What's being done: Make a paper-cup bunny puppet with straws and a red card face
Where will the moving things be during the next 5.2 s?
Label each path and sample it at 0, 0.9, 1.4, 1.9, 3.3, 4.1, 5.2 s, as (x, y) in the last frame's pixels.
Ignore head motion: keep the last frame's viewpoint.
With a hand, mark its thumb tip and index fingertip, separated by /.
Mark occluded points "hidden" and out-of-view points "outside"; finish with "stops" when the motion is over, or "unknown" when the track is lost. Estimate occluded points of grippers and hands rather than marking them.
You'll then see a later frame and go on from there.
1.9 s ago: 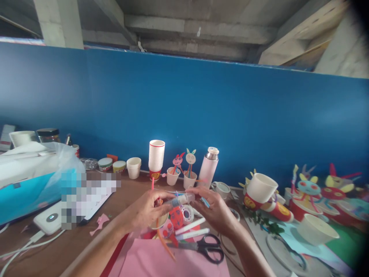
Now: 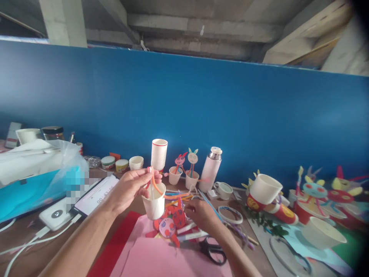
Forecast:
white paper cup with orange straws: (154, 201) (154, 203) (158, 217) (165, 218) (169, 239) (168, 238) (169, 226)
red card bunny face: (178, 215) (177, 213) (186, 189) (186, 185) (188, 191) (188, 190) (184, 192)
left hand: (154, 173)/(161, 173) (158, 175)/(164, 175) (170, 192)/(176, 198) (178, 198)/(183, 209) (181, 208)/(190, 203) (181, 206)/(190, 204) (179, 197)/(175, 199)
right hand: (190, 209)/(189, 213) (182, 212)/(180, 212) (191, 189)/(191, 195) (187, 193)/(183, 189) (191, 190)/(190, 193) (192, 190)/(191, 193) (190, 190)/(188, 188)

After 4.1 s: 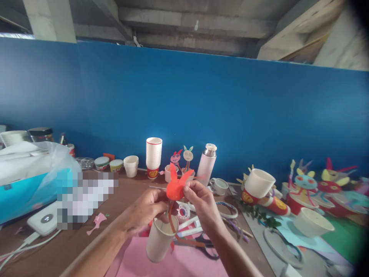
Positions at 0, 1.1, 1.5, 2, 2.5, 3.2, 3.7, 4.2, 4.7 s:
white paper cup with orange straws: (161, 238) (162, 226) (162, 223) (167, 217) (161, 228) (163, 240) (158, 227) (159, 243) (163, 246)
red card bunny face: (176, 189) (173, 191) (171, 187) (170, 188) (178, 183) (180, 182) (177, 184) (175, 186) (174, 188)
left hand: (174, 205)/(183, 202) (172, 195)/(168, 197) (173, 195)/(168, 199) (175, 204)/(178, 198) (173, 197)/(178, 198) (174, 203)/(180, 195) (175, 199)/(181, 197) (176, 199)/(182, 192) (178, 202)/(182, 196)
right hand: (185, 188)/(184, 191) (183, 188)/(182, 186) (175, 200)/(171, 197) (181, 194)/(176, 197) (186, 187)/(185, 189) (184, 187)/(185, 191) (184, 189)/(184, 191) (181, 191)/(183, 194) (182, 193)/(180, 195)

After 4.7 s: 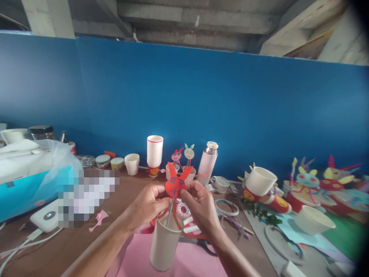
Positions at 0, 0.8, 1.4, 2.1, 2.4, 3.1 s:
left hand: (180, 199)/(183, 194) (178, 196)/(181, 196) (180, 198)/(180, 203) (181, 198)/(182, 199) (179, 197)/(178, 204) (178, 199)/(176, 206)
right hand: (183, 190)/(181, 193) (181, 192)/(182, 195) (179, 194)/(176, 194) (178, 193)/(174, 191) (177, 194)/(174, 196) (177, 195)/(173, 194)

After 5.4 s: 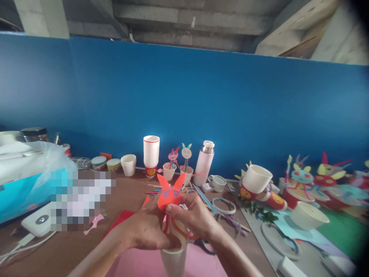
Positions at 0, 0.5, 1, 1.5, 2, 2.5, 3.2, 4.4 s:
white paper cup with orange straws: (174, 254) (178, 235) (177, 238) (176, 237) (174, 244) (174, 245) stops
red card bunny face: (170, 197) (182, 185) (179, 186) (175, 188) stops
right hand: (168, 206)/(160, 207) (177, 192)/(170, 190) (175, 193)/(169, 191) (173, 195)/(167, 196) (173, 196)/(169, 200) (173, 196)/(168, 198) (173, 195)/(170, 197) (176, 193)/(171, 195)

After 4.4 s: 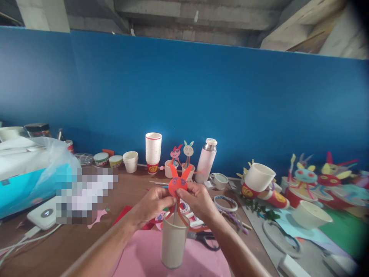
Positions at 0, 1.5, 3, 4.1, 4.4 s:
white paper cup with orange straws: (174, 242) (172, 234) (165, 246) (171, 232) (172, 233)
red card bunny face: (178, 185) (176, 183) (168, 180) (175, 180) (177, 181)
left hand: (183, 198)/(185, 204) (179, 195)/(182, 196) (169, 193)/(170, 198) (177, 191)/(181, 185) (177, 192)/(182, 188)
right hand: (178, 190)/(173, 192) (178, 191)/(174, 190) (182, 185)/(178, 186) (182, 185)/(183, 188) (182, 186)/(186, 191)

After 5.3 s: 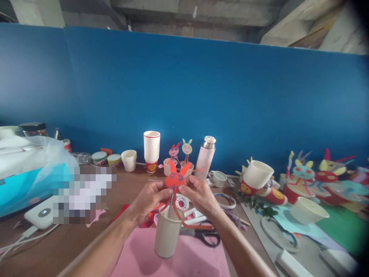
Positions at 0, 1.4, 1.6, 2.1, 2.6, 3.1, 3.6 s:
left hand: (175, 191)/(180, 186) (176, 196)/(180, 197) (176, 194)/(180, 193) (179, 197)/(182, 196) (178, 198)/(181, 198) (176, 194)/(182, 197) (178, 193)/(181, 198)
right hand: (181, 187)/(185, 191) (174, 190)/(170, 186) (173, 188)/(169, 187) (175, 190)/(171, 192) (175, 191)/(172, 193) (174, 188)/(170, 189) (176, 188)/(172, 188)

